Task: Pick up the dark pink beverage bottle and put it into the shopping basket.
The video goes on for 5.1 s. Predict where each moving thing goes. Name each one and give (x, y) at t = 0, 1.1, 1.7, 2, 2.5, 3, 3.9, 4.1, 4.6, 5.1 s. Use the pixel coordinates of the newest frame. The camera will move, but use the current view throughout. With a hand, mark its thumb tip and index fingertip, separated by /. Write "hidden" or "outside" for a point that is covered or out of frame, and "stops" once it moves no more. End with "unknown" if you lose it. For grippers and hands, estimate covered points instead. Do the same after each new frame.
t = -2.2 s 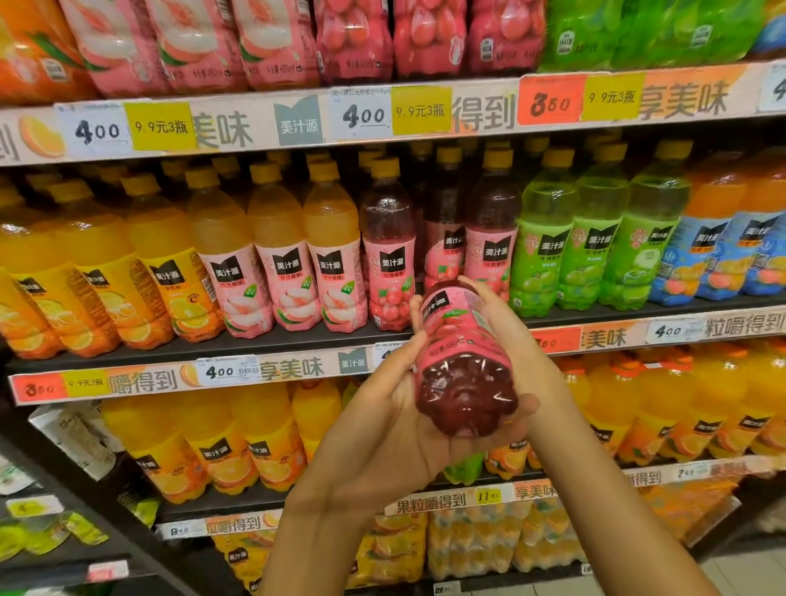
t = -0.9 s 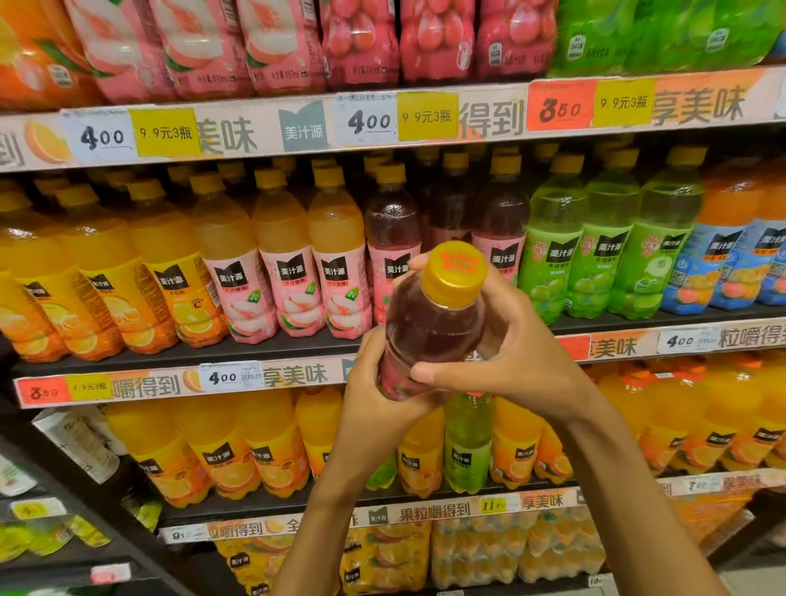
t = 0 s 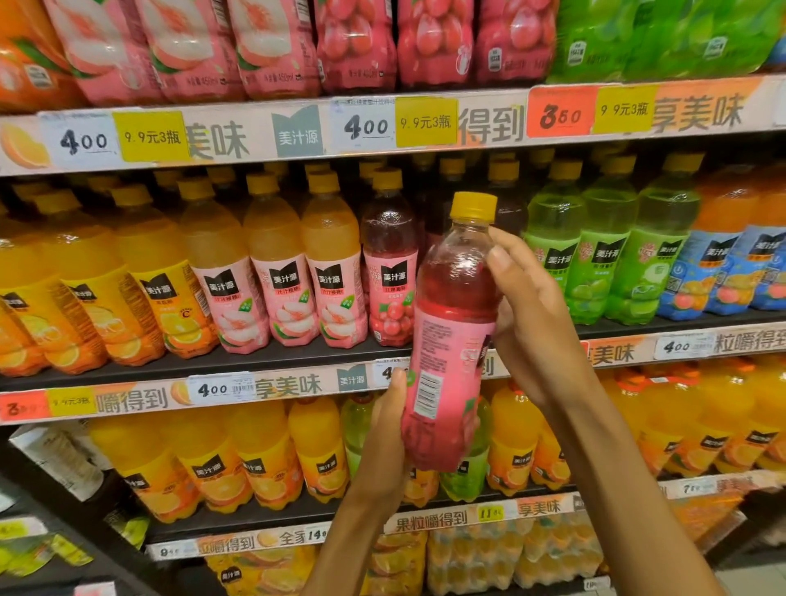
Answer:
dark pink juice bottle: (450, 338) (463, 272) (450, 263) (449, 256) (451, 255) (450, 254) (450, 254) (450, 254) hidden hidden
dark pink juice bottle: (506, 203) (506, 203) (506, 203) (506, 203) (506, 203) (502, 252) (566, 334) (621, 446) outside hidden
left hand: (413, 363)/(464, 374) (463, 351)/(426, 305) (459, 346)/(424, 298) (460, 343)/(424, 300) (461, 331)/(424, 293) (458, 330)/(427, 283) (569, 396)/(563, 371) (610, 477)/(598, 494) outside unknown
right hand: (475, 254)/(457, 227) (463, 236)/(482, 195) (438, 241)/(471, 202) (451, 259)/(473, 213) (451, 251)/(472, 208) (484, 222)/(527, 216) (604, 252)/(571, 253) (713, 347)/(657, 351) unknown

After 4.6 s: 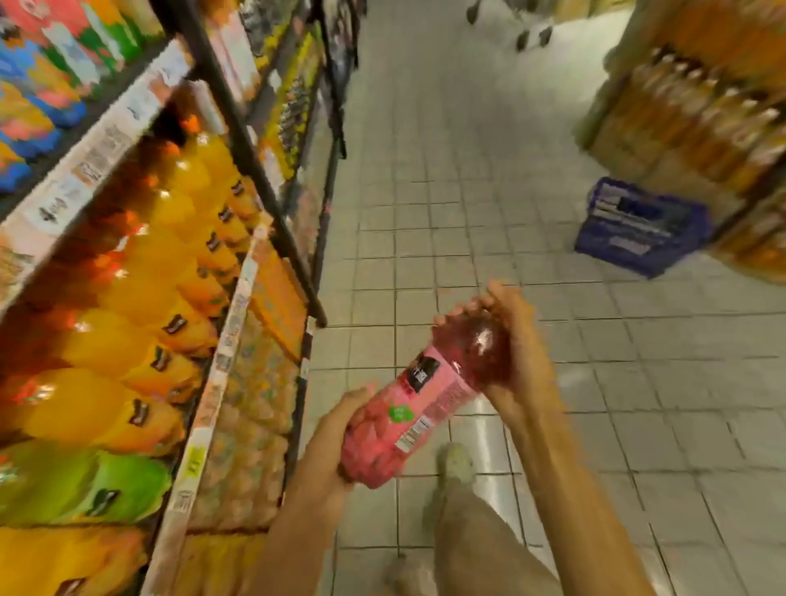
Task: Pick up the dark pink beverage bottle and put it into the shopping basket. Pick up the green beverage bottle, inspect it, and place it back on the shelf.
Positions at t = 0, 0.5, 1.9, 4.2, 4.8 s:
dark pink juice bottle: (420, 396) outside (761, 141) (750, 131) hidden
left hand: (377, 397)/(395, 398) (694, 321)/(700, 332) (738, 130)/(732, 138) (736, 144)/(738, 147) (762, 380)/(743, 376)
right hand: (484, 286)/(479, 304) outside outside/(779, 153) (739, 150)/(732, 151) (644, 296)/(641, 298)

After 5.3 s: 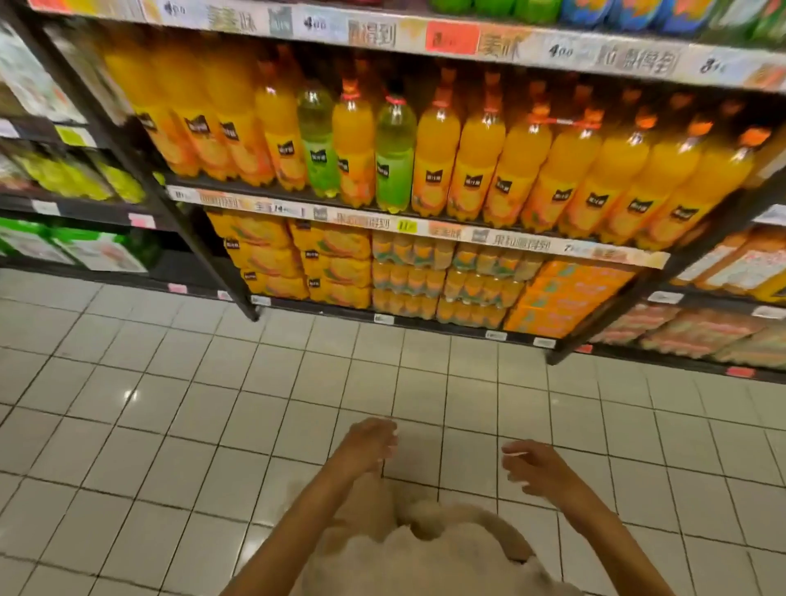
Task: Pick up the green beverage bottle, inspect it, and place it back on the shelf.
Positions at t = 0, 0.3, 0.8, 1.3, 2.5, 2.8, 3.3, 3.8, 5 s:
green juice bottle: hidden outside outside outside (459, 34) (462, 37) outside outside outside
left hand: (393, 426)/(401, 426) (321, 315)/(330, 319) (351, 78)/(356, 64) outside outside/(475, 8) outside/(486, 21) outside outside outside
right hand: (502, 460)/(499, 453) (414, 316)/(411, 312) (414, 70)/(424, 41) outside outside outside outside outside outside

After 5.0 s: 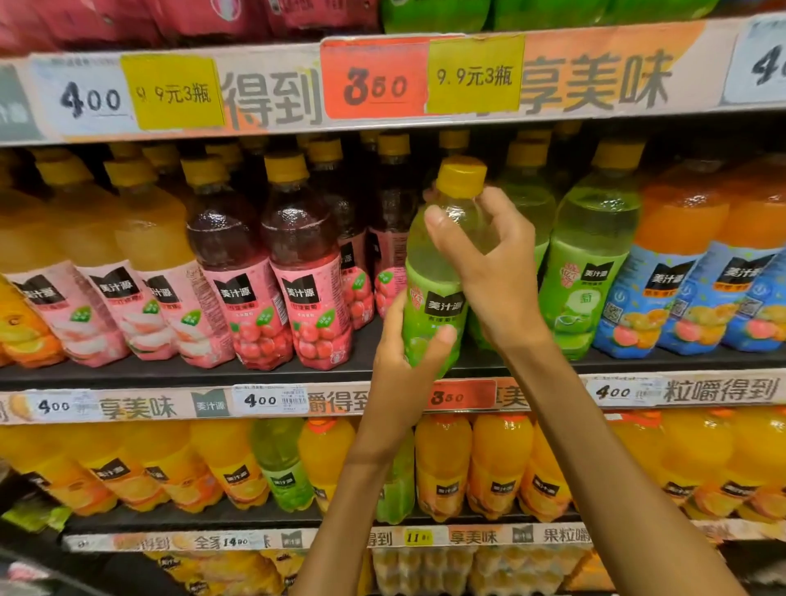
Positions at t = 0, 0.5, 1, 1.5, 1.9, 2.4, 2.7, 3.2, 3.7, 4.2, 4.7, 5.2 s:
green juice bottle: (442, 270) (436, 262) (441, 250) (442, 250) (436, 254) stops
green juice bottle: (526, 197) (526, 197) (526, 197) (526, 197) (517, 250) (539, 276) (573, 300) (609, 422) (615, 399) (591, 373) (571, 341) (598, 357)
left hand: (454, 326)/(429, 281) (452, 323)/(433, 292) (468, 305)/(421, 271) (461, 318)/(419, 280) (456, 323)/(410, 281) (494, 352)/(456, 285) (571, 398)/(533, 328) (589, 454)/(579, 427) (550, 400)/(580, 403) (526, 367)/(562, 375) (481, 343)/(542, 356) (538, 364)/(595, 391)
right hand: (426, 210)/(437, 206) (426, 238)/(462, 203) (445, 233)/(473, 212) (505, 189)/(544, 193) (480, 218)/(550, 189) (482, 242)/(518, 202) (541, 223)/(546, 204) (634, 284)/(562, 278) (654, 271)/(574, 259) (629, 251)/(558, 245) (572, 213)/(527, 216) (609, 206)/(521, 219)

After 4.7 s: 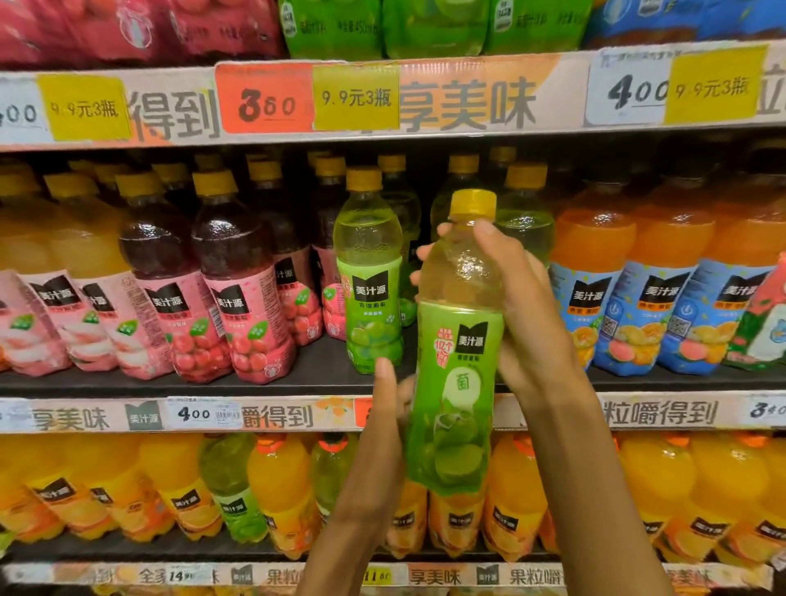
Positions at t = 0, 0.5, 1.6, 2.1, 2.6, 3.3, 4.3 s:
green juice bottle: (458, 347) (462, 354) (464, 358) (474, 367) (473, 353) (468, 362) (456, 384)
left hand: (393, 354)/(464, 370) (434, 372)/(508, 404) (471, 405)/(482, 374) (453, 382)/(509, 396) (489, 432)/(454, 358) (480, 467)/(449, 378) (413, 383)/(497, 430)
right hand: (472, 226)/(437, 230) (492, 218)/(424, 231) (461, 224)/(440, 249) (472, 217)/(440, 236) (471, 319)/(438, 297) (479, 239)/(449, 247) (473, 228)/(421, 249)

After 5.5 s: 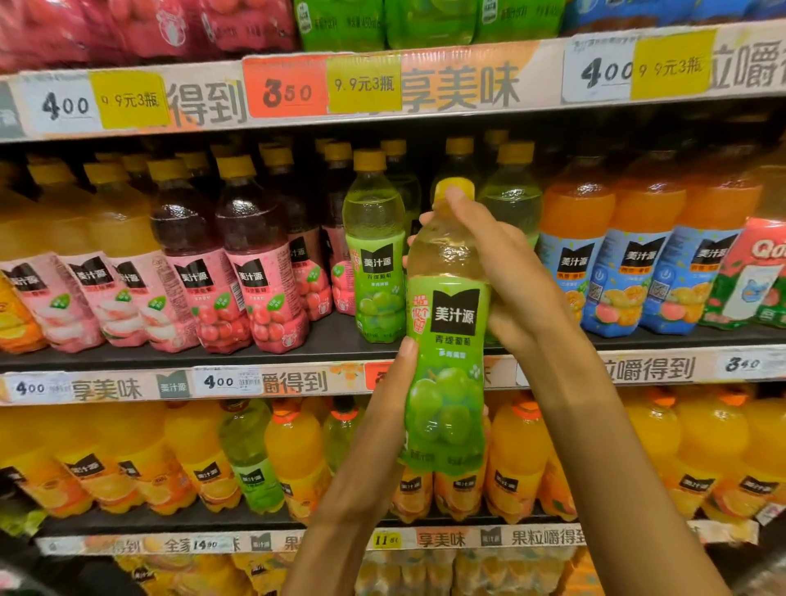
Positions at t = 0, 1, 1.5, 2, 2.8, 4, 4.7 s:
green juice bottle: (447, 332) (459, 343) (456, 322) (460, 321) (450, 300) (459, 263) (445, 258)
left hand: (418, 336)/(478, 360) (449, 350)/(507, 360) (469, 380)/(471, 341) (475, 385)/(447, 325) (430, 353)/(425, 309) (485, 336)/(440, 280) (457, 337)/(420, 285)
right hand: (441, 195)/(419, 224) (442, 231)/(424, 247) (434, 261)/(435, 224) (445, 316)/(426, 246) (438, 219)/(435, 208) (446, 209)/(447, 190) (428, 217)/(465, 181)

